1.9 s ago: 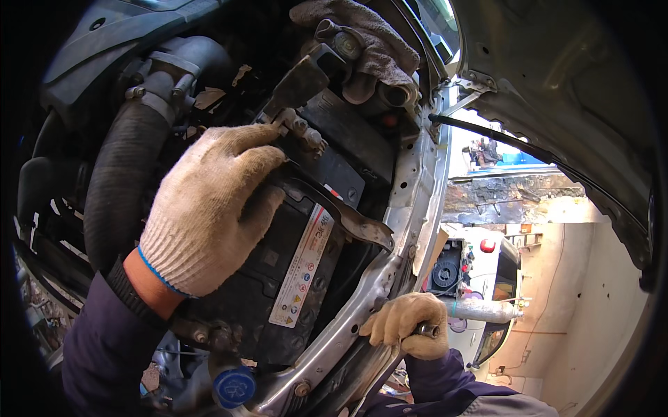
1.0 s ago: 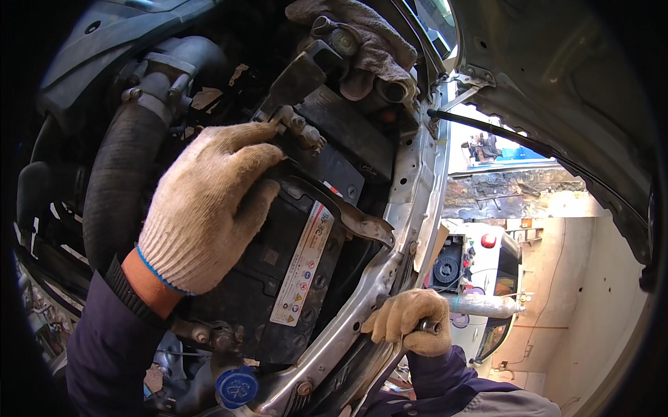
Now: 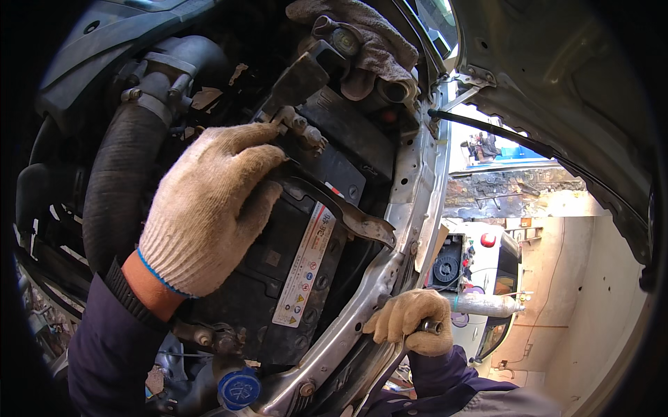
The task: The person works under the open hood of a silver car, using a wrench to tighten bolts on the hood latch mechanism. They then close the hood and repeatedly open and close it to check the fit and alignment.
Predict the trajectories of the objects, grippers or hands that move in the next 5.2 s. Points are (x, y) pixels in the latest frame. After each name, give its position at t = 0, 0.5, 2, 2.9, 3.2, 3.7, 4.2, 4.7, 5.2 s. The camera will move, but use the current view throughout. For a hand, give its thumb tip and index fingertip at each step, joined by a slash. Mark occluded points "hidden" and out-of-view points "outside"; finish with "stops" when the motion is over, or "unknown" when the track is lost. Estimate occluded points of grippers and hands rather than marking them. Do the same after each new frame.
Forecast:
metal ratchet wrench with socket: (431, 326) (431, 326) (401, 231) hidden hidden (374, 39) (383, 112) (383, 78) (360, 68)
right hand: (406, 341)/(412, 331) (407, 341)/(411, 332) (392, 235)/(386, 231) (429, 49)/(427, 51) (439, 51)/(436, 54) (422, 62)/(410, 52) (431, 56)/(380, 74) (418, 80)/(406, 54) (402, 75)/(375, 33)

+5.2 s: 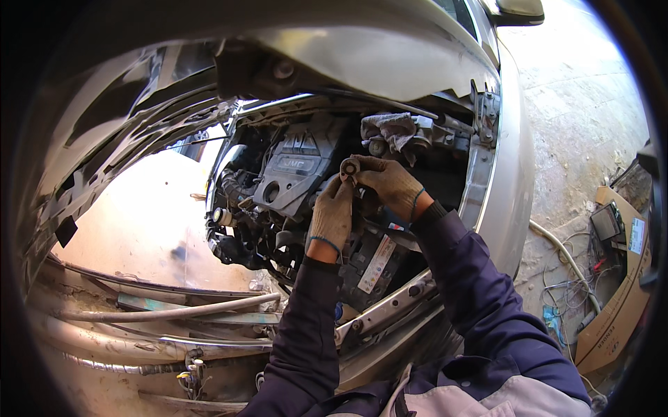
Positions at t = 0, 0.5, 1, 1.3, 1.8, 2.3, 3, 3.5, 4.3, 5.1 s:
metal ratchet wrench with socket: (350, 179) (347, 174) (349, 163) (351, 160) (354, 159) (377, 161) (419, 90) (428, 92) hidden hidden
left hand: (347, 178)/(352, 175) (346, 178)/(338, 178) (347, 173)/(341, 175) (348, 164)/(343, 167) (351, 156)/(352, 163) (364, 189)/(361, 187) (371, 203)/(353, 182) (368, 205)/(353, 184) stops
right hand: (356, 174)/(345, 163) (354, 167)/(348, 156) (354, 162)/(353, 149) (358, 159)/(359, 142) (365, 152)/(361, 141) (394, 125)/(388, 125) (446, 76)/(449, 88) (449, 76)/(455, 86) (440, 73)/(451, 76) (455, 75)/(439, 76)

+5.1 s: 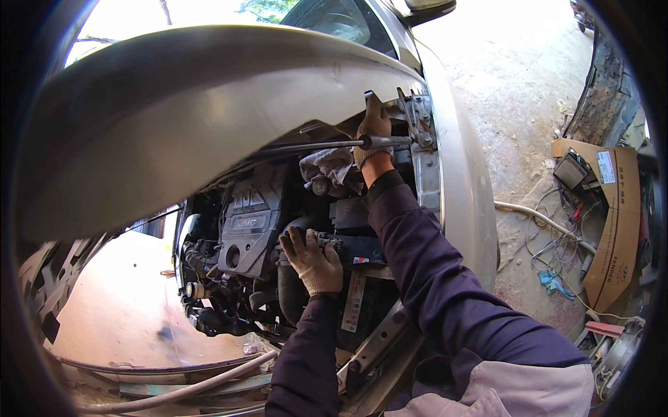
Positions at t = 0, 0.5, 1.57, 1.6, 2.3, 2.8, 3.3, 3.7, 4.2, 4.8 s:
metal ratchet wrench with socket: hidden (331, 127) hidden hidden hidden hidden hidden (314, 216) (450, 329) (499, 365)
right hand: (378, 89)/(364, 95) (362, 93)/(353, 102) (362, 92)/(346, 94) (357, 92)/(340, 95) (353, 98)/(335, 99) (352, 101)/(344, 108) (347, 102)/(338, 113) (319, 178)/(317, 187) (427, 358)/(419, 349) (481, 380)/(478, 373)

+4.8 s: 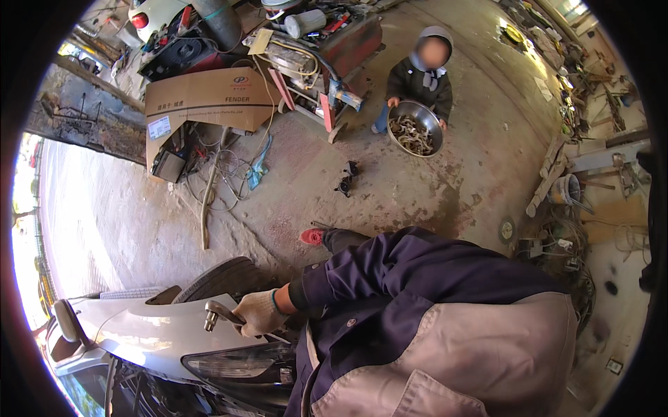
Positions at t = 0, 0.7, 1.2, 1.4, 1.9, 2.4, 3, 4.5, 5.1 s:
metal ratchet wrench with socket: (232, 317) (229, 334) (242, 335) (238, 331) (216, 348) (205, 411) hidden hidden (149, 389)
left hand: (216, 387)/(209, 391) (226, 395)/(219, 397) (224, 392)/(218, 396) (224, 393)/(218, 394) (233, 383)/(226, 387) (261, 386)/(247, 398) (273, 388)/(259, 397) stops
right hand: (245, 333)/(247, 331) (244, 344)/(240, 339) (250, 341)/(244, 335) (246, 343)/(244, 335) (201, 344)/(209, 352) (167, 404)/(176, 408) (138, 376)/(144, 383) (130, 385)/(142, 391) (131, 381)/(135, 383)

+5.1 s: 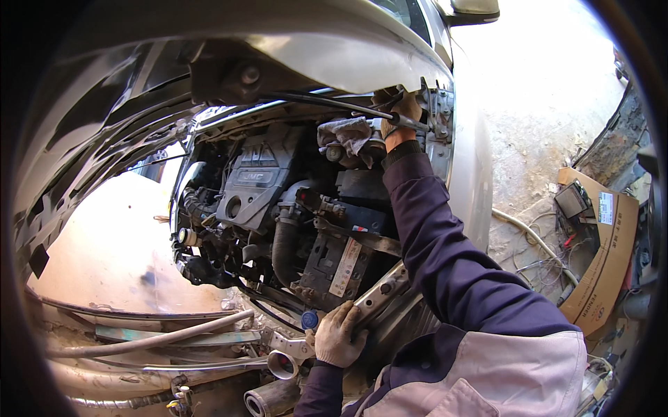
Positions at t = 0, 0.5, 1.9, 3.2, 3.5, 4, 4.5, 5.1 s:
right hand: (408, 82)/(398, 81) (424, 82)/(419, 78) (424, 84)/(412, 72) (412, 74)/(403, 74) (414, 74)/(408, 72) (412, 75)/(404, 72) (417, 72)/(409, 70) (418, 81)/(408, 72)

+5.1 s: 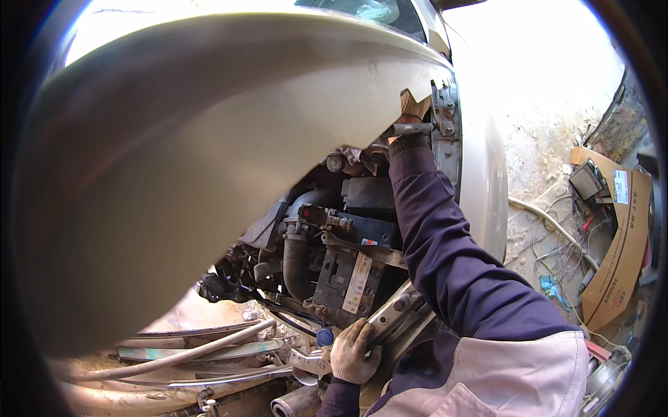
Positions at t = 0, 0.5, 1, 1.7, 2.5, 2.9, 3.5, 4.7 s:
right hand: (416, 73)/(404, 65) (393, 85)/(396, 74) (395, 88)/(393, 88) (398, 90)/(393, 82) (404, 75)/(402, 68) (391, 77)/(396, 66) (414, 76)/(406, 67) (393, 72)/(391, 64)

